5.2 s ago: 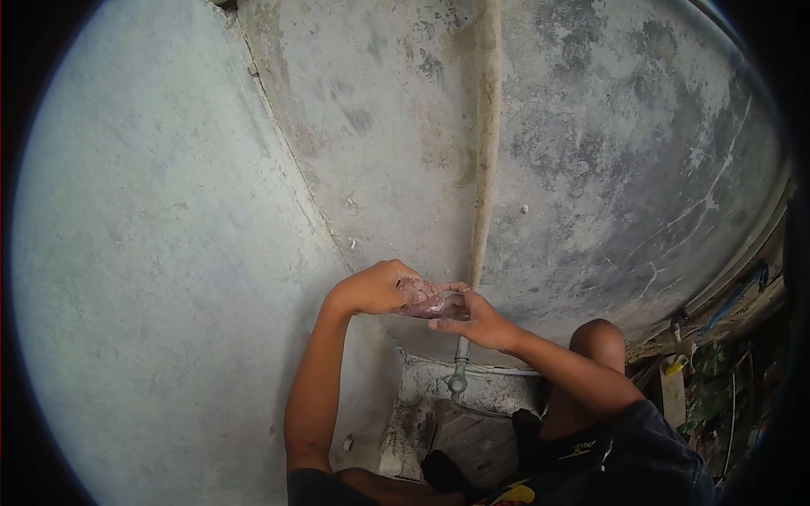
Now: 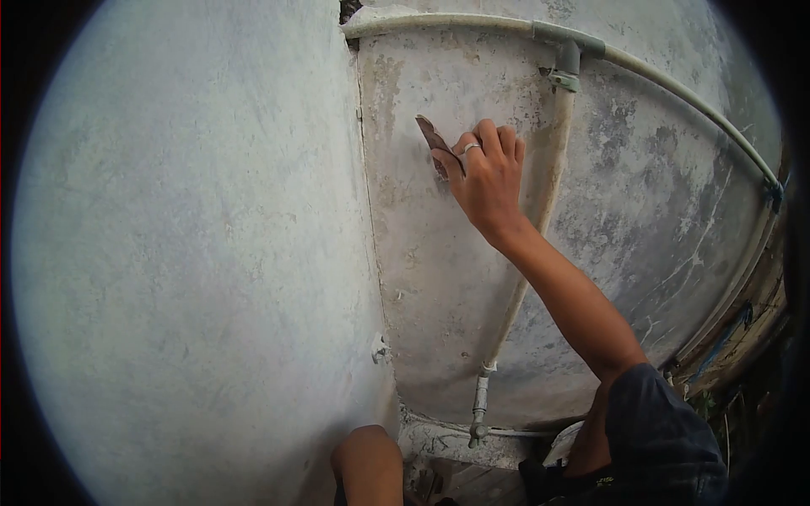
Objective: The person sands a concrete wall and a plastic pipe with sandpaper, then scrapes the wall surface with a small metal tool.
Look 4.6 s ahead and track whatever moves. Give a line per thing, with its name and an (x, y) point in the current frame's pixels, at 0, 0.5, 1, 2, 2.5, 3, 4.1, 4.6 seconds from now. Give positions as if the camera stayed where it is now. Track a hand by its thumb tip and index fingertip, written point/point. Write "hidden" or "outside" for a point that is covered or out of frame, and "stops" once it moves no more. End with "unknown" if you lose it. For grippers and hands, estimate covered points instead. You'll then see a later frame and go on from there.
piece of sandpaper: hidden hidden (446, 149) (448, 148) (452, 178) hidden (447, 168) (440, 141)

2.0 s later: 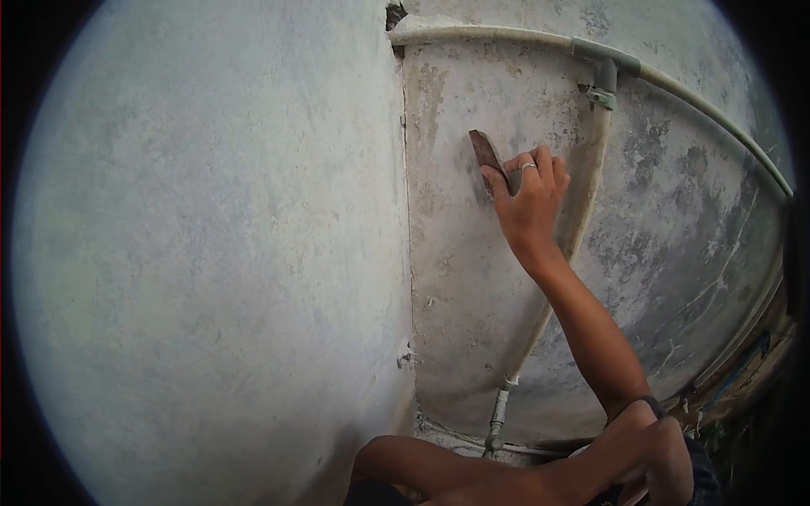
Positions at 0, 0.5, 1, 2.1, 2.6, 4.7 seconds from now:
piece of sandpaper: (489, 159) (491, 190) hidden (487, 179) (482, 152) (487, 168)
left hand: outside (651, 440)/(653, 413) (617, 438)/(615, 422) (652, 411)/(642, 398) (655, 426)/(633, 418) unknown
right hand: (490, 172)/(508, 170) (488, 171)/(510, 167) (485, 176)/(506, 175) (483, 188)/(505, 183) (487, 166)/(499, 155) (496, 183)/(511, 163)

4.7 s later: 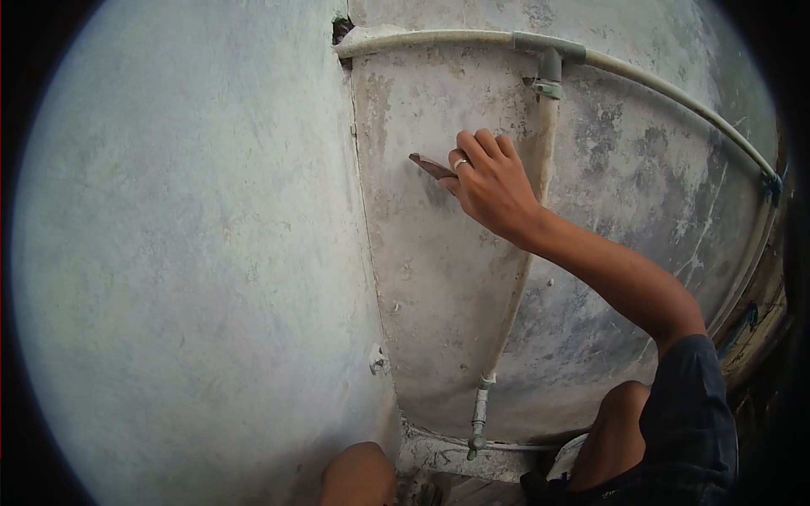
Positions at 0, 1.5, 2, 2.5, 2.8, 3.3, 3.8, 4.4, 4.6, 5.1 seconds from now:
piece of sandpaper: (435, 170) hidden hidden (433, 177) (474, 318) (503, 350) (517, 318) (509, 350) (499, 354) (493, 348)

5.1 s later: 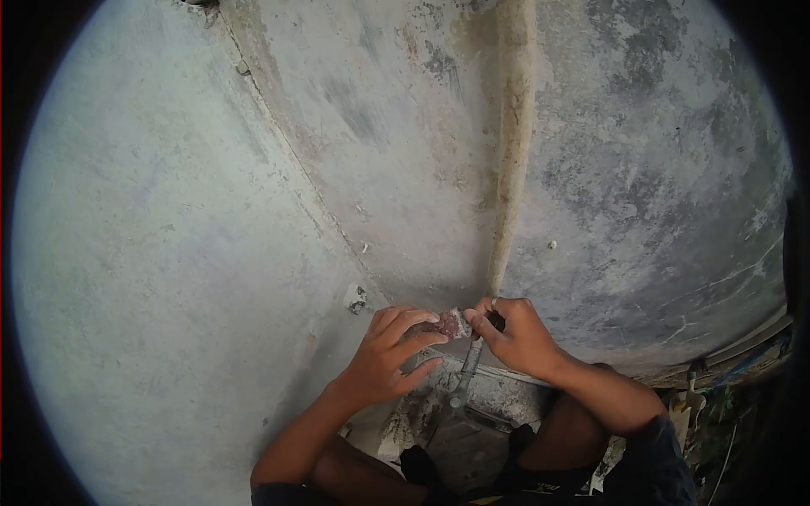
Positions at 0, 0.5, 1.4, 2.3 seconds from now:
piece of sandpaper: (458, 324) (455, 335) (418, 288) (424, 284)
left hand: (436, 361)/(443, 333) (446, 351)/(448, 334) (424, 297)/(419, 272) (432, 296)/(433, 271)
right hand: (470, 315)/(477, 327) (470, 311)/(478, 331) (501, 346)/(513, 350) (505, 360)/(517, 361)

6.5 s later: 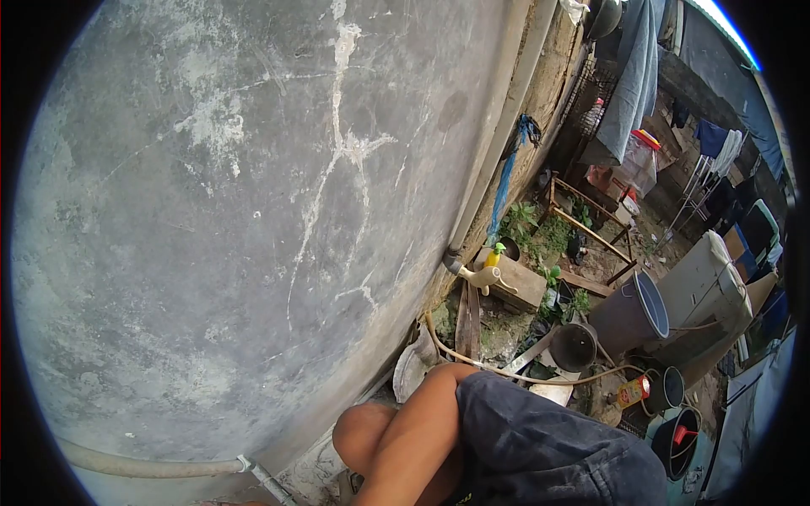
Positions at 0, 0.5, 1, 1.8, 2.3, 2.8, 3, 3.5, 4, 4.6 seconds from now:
piece of sandpaper: hidden hidden outside (131, 482) hidden hidden hidden hidden hidden hidden

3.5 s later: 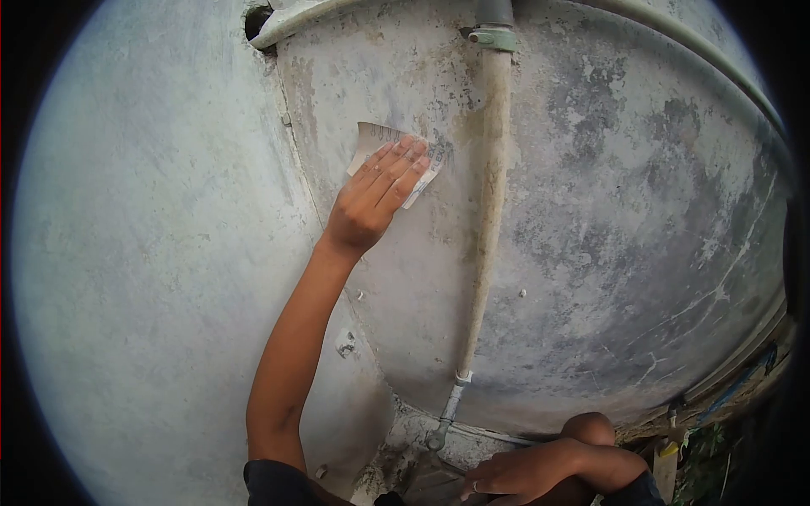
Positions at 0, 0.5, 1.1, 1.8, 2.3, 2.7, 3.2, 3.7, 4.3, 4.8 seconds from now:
piece of sandpaper: (397, 162) (389, 175) (404, 198) (393, 177) (399, 183) (404, 238) (408, 242) (411, 246) (404, 247) (393, 236)
left hand: (408, 181)/(426, 155) (385, 194)/(412, 159) (417, 213)/(429, 184) (409, 193)/(418, 160) (413, 199)/(426, 166) (418, 249)/(427, 223) (418, 251)/(429, 226) (418, 257)/(432, 229) (406, 258)/(423, 230) (394, 251)/(413, 218)
right hand: outside/(468, 496) outside/(471, 497) outside/(474, 493) (498, 502)/(477, 486) (499, 502)/(477, 486) (497, 498)/(474, 481) (490, 491)/(471, 473) (482, 487)/(465, 469) stops

